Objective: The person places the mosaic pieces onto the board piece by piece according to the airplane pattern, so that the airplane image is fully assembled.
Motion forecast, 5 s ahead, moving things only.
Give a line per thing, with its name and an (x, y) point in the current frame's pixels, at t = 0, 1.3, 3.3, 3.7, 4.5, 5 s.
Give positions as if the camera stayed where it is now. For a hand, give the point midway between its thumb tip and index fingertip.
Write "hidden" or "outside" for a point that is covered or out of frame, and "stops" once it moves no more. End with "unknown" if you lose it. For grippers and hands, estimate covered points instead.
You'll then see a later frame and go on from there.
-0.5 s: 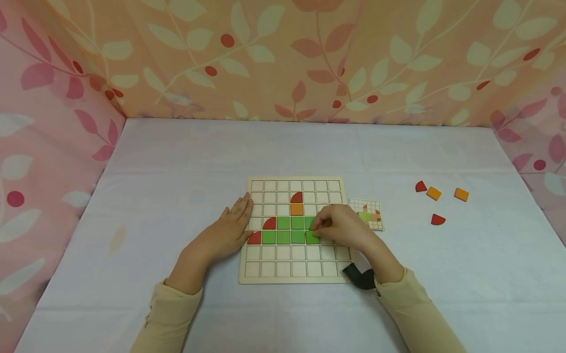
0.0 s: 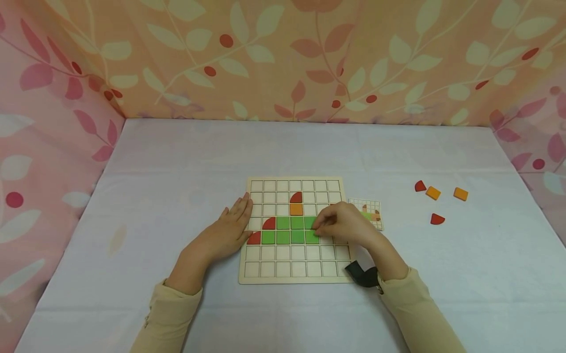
orange square tile: (432, 193) (432, 193) (429, 196) (423, 191) (386, 194) (357, 206)
right hand: (315, 234) (401, 207) (434, 194) (428, 190) (393, 193) (361, 204)

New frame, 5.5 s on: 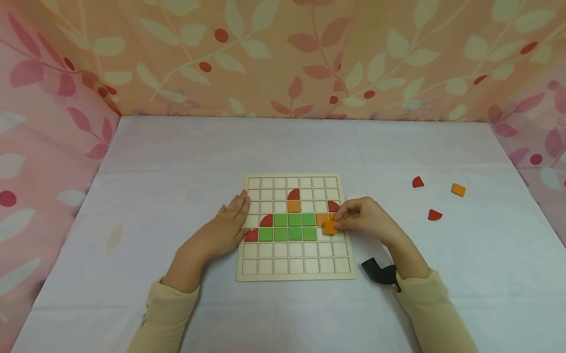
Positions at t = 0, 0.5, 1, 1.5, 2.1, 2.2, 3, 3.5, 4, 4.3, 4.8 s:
red quarter-circle tile: (434, 215) (434, 215) (434, 215) (434, 215) (434, 215) (435, 215) (435, 215) (433, 215) (429, 217) (423, 213) (399, 210)
right hand: (336, 225) (331, 231) (331, 231) (352, 219) (397, 213) (407, 216) (440, 217) (436, 214) (434, 216) (429, 213) (405, 209)

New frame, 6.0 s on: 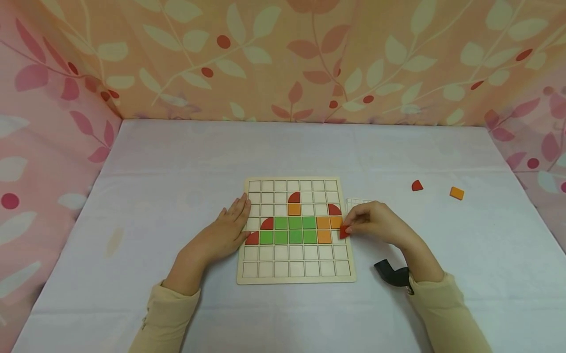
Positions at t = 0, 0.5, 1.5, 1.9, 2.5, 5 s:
right hand: (345, 230) (341, 234) (341, 233) (342, 234) (372, 213) unknown

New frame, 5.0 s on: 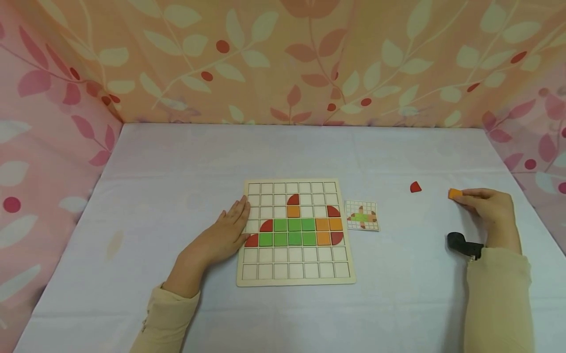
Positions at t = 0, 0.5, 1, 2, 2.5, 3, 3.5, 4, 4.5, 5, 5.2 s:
orange square tile: hidden (442, 193) (404, 189) (334, 223) (309, 246) (299, 252) stops

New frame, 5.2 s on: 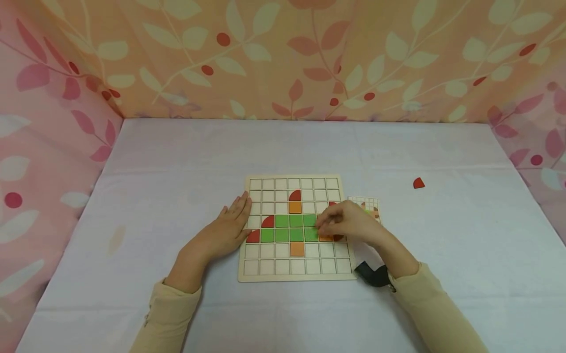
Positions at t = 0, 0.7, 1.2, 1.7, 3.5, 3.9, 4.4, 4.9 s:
red quarter-circle tile: (418, 183) (418, 183) (418, 182) (417, 183) (389, 198) (365, 210) (334, 232) (307, 254)
right hand: (318, 230) (405, 184) (422, 181) (417, 185) (395, 196) (367, 209) (335, 231) (309, 253)

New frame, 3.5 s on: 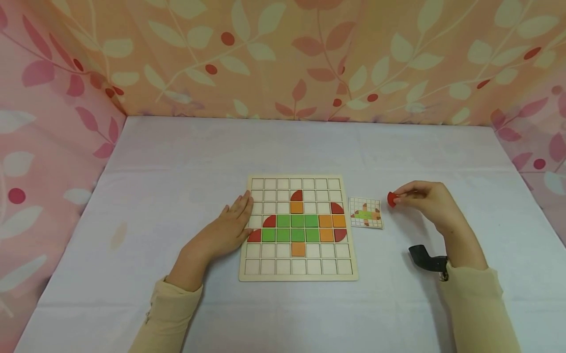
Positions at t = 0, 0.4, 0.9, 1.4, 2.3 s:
red quarter-circle tile: (392, 199) (367, 211) (337, 233) (309, 254) hidden
right hand: (397, 198) (370, 210) (337, 232) (310, 253) unknown

